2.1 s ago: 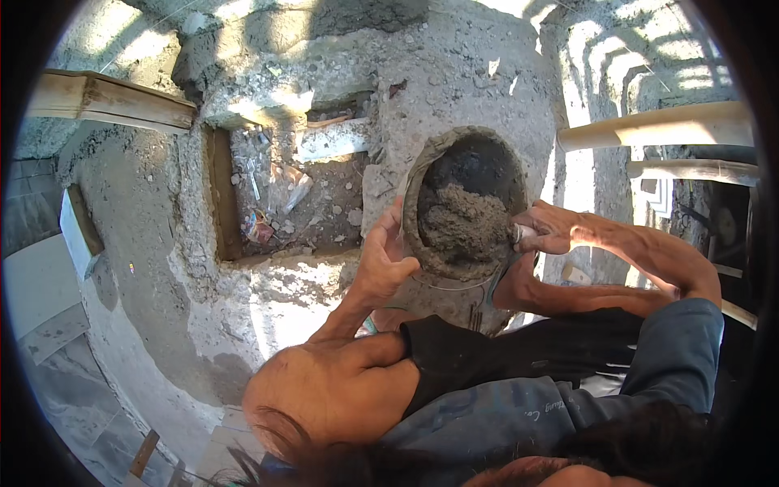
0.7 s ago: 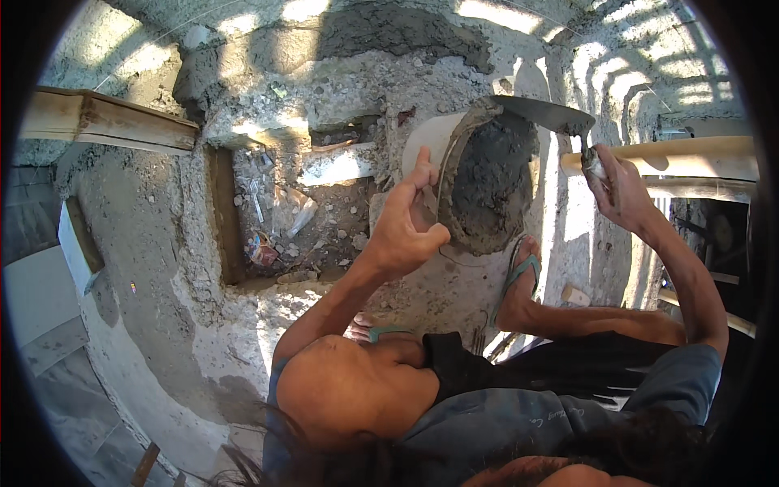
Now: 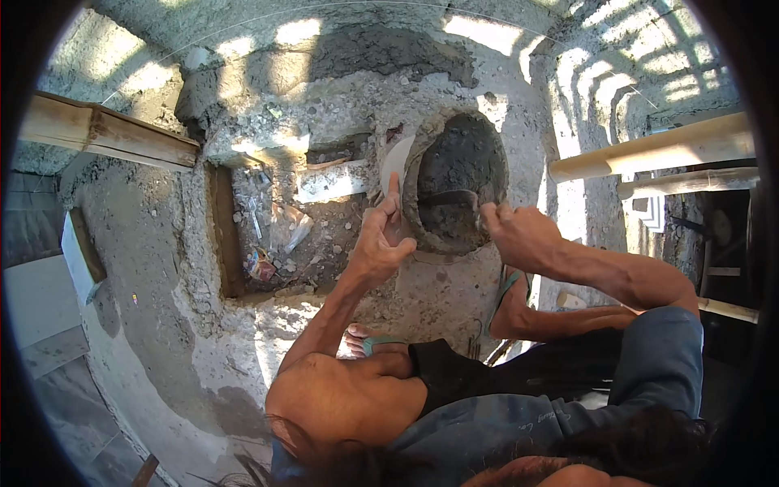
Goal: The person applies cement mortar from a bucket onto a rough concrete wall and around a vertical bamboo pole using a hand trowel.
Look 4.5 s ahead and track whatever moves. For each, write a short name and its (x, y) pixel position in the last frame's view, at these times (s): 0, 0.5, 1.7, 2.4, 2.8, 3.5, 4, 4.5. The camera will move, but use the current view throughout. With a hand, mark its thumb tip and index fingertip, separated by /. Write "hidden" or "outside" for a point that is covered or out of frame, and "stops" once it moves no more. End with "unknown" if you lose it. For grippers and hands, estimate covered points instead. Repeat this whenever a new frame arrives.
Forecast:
mortar-stained plastic bucket: (448, 183) (453, 195) (450, 199) (424, 179) (434, 183) (452, 182) (458, 200) (464, 200)
metal hand trowel: (456, 200) (488, 168) (468, 235) (487, 57) (496, 52) (458, 166) (480, 185) (501, 187)
left hand: (410, 236)/(407, 184) (426, 255)/(429, 221) (408, 262)/(417, 236) (390, 246)/(380, 213) (401, 246)/(392, 209) (405, 220)/(410, 166) (412, 242)/(425, 192) (447, 262)/(456, 235)
right hand: (503, 228)/(505, 218) (526, 195)/(526, 189) (490, 256)/(492, 250) (534, 107)/(536, 112) (524, 85)/(528, 78) (493, 189)/(494, 177) (512, 196)/(512, 187) (531, 196)/(533, 193)

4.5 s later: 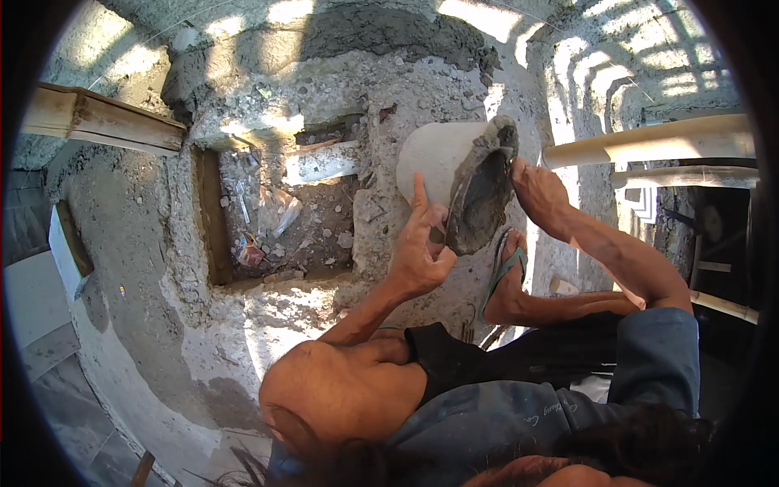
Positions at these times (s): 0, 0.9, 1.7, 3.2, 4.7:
mortar-stained plastic bucket: (460, 183) (460, 172) (441, 162) (484, 209) (269, 253)
metal hand trowel: (497, 170) (479, 212) (509, 35) (512, 239) hidden
left hand: (443, 246)/(452, 219) (430, 230)/(429, 195) (423, 223)/(408, 184) (464, 258)/(476, 234) (316, 298)/(286, 298)
right hand: (527, 181)/(529, 177) (510, 252)/(510, 252) (537, 78)/(542, 66) (522, 241)/(520, 240) (518, 104)/(511, 85)

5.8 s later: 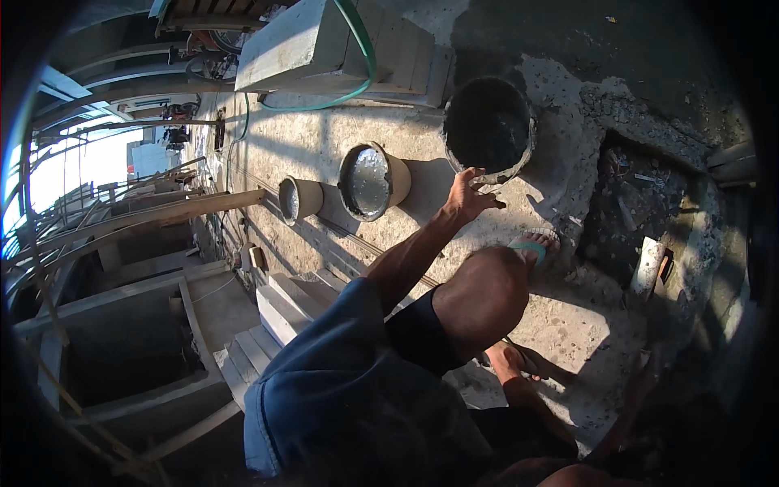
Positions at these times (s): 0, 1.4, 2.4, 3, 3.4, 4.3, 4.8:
mortar-stained plastic bucket: (489, 129) (330, 257) (328, 248) stops
metal hand trowel: hidden (579, 382) (493, 368) (488, 388) (542, 424) (498, 466) outside
mortar-stained plastic bucket: (372, 181) (372, 181) (372, 181) (372, 181) (372, 181) (519, 338) (522, 352)
left hand: (481, 170)/(487, 172) (321, 275)/(330, 273) (356, 210)/(366, 221) (383, 205)/(403, 208) (433, 248)/(451, 248) (480, 391)/(485, 383) (480, 439)/(495, 429)
right hand: (640, 361)/(652, 353) (578, 408)/(572, 419) (464, 405)/(463, 414) (450, 410)/(468, 402) (500, 442)/(499, 442) (453, 480)/(466, 478) outside

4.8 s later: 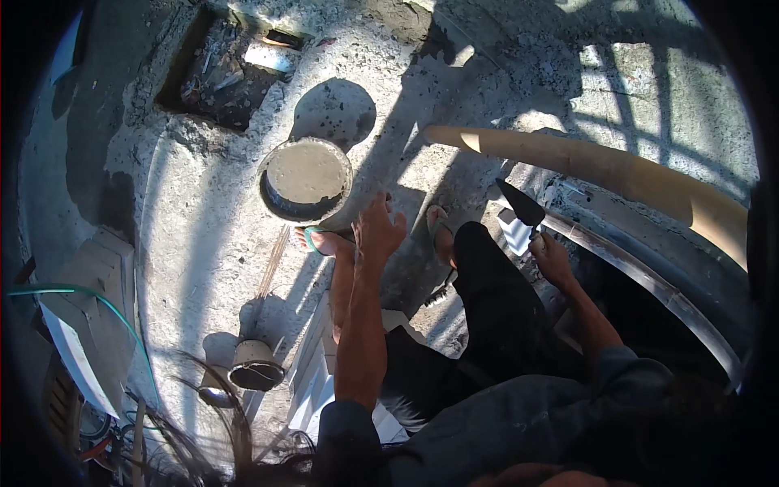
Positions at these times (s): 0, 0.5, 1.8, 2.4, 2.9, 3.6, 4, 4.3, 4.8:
metal hand trowel: (522, 206) (490, 156) (500, 77) (500, 83) (486, 113) (377, 173) (332, 147) (340, 172) (333, 189)
left hand: (396, 212)/(383, 196) (341, 221)/(326, 203) (610, 157)/(621, 144) (610, 166)/(619, 145) (585, 181)/(597, 128) (260, 198)/(253, 193) (260, 202)/(272, 196) (276, 211)/(289, 201) (270, 223)/(276, 197)
right hand: (531, 244)/(537, 236) (493, 181)/(498, 176) (498, 99)/(503, 91) (499, 106)/(503, 100) (478, 136)/(477, 139) (421, 189)/(421, 176) (364, 155)/(365, 141) (353, 176)/(360, 169) (357, 191)/(370, 183)

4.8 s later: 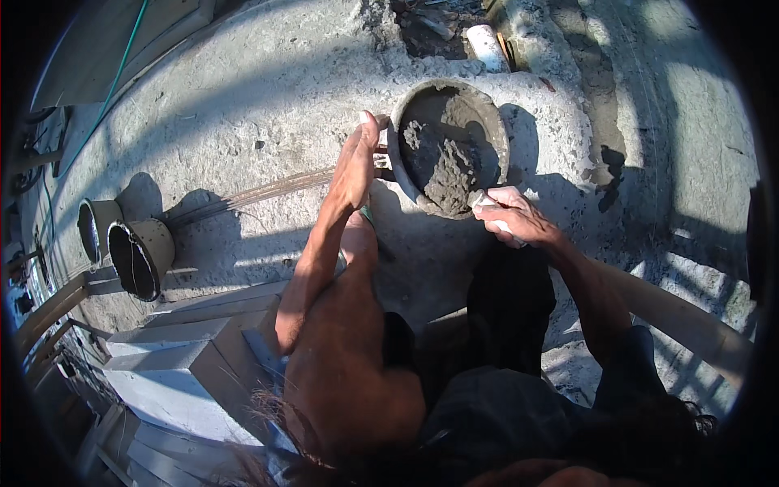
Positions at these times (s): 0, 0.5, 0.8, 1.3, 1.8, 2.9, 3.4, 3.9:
metal hand trowel: (453, 180) (493, 171) (545, 203) (557, 299) (569, 297) (582, 291) (597, 285) (618, 257)
mortar-stained plastic bucket: (448, 149) (448, 149) (448, 149) (448, 149) (448, 149) (544, 190) (570, 174) (570, 174)
left hand: (365, 116)/(384, 122) (341, 114)/(353, 122) (340, 117)/(340, 126) (383, 75)/(359, 64) (462, 104)/(450, 91) (584, 191)/(578, 172) (586, 146)/(584, 120) (544, 178)/(523, 155)
right hand: (476, 211)/(494, 219) (520, 225)/(528, 236) (553, 267)/(552, 279) (560, 350)/(552, 350) (561, 329)/(555, 330) (556, 310)/(561, 306) (576, 309)/(576, 304) (620, 262)/(621, 256)

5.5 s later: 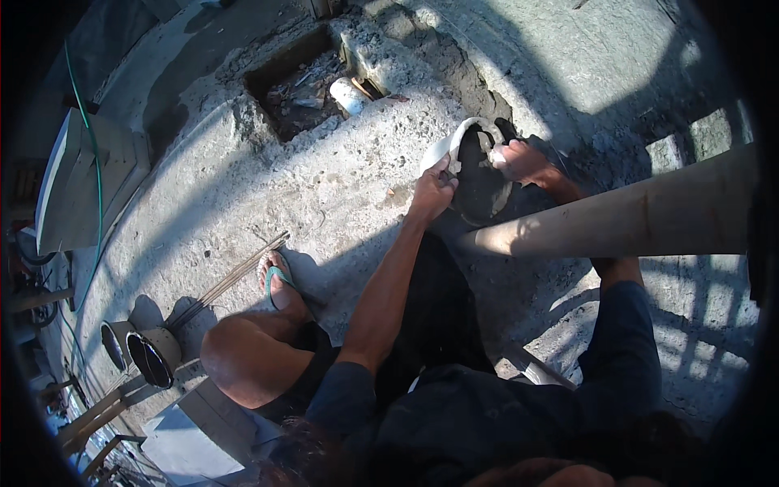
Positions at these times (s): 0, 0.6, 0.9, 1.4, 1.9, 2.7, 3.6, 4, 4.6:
metal hand trowel: (489, 149) (522, 161) (476, 182) (485, 194) (552, 188) (516, 156) (498, 196) (491, 201) (497, 199)
mortar-stained plastic bucket: (470, 170) (483, 167) (466, 171) (479, 172) (469, 192) (483, 174) (480, 169) (470, 171) (482, 170)
left hand: (454, 184)/(450, 160) (459, 179)/(454, 155) (451, 184)/(443, 160) (450, 177)/(442, 150) (440, 173)/(432, 150) (458, 181)/(449, 156) (454, 180)/(451, 154) (474, 179)/(470, 155) (479, 180)/(479, 156)
right hand: (498, 162)/(500, 152) (535, 184)/(538, 180) (495, 199)/(490, 193) (511, 221)/(508, 222) (553, 224)/(554, 216) (534, 189)/(536, 177) (483, 193)/(483, 191) (483, 193)/(483, 190) (495, 234)/(494, 233)

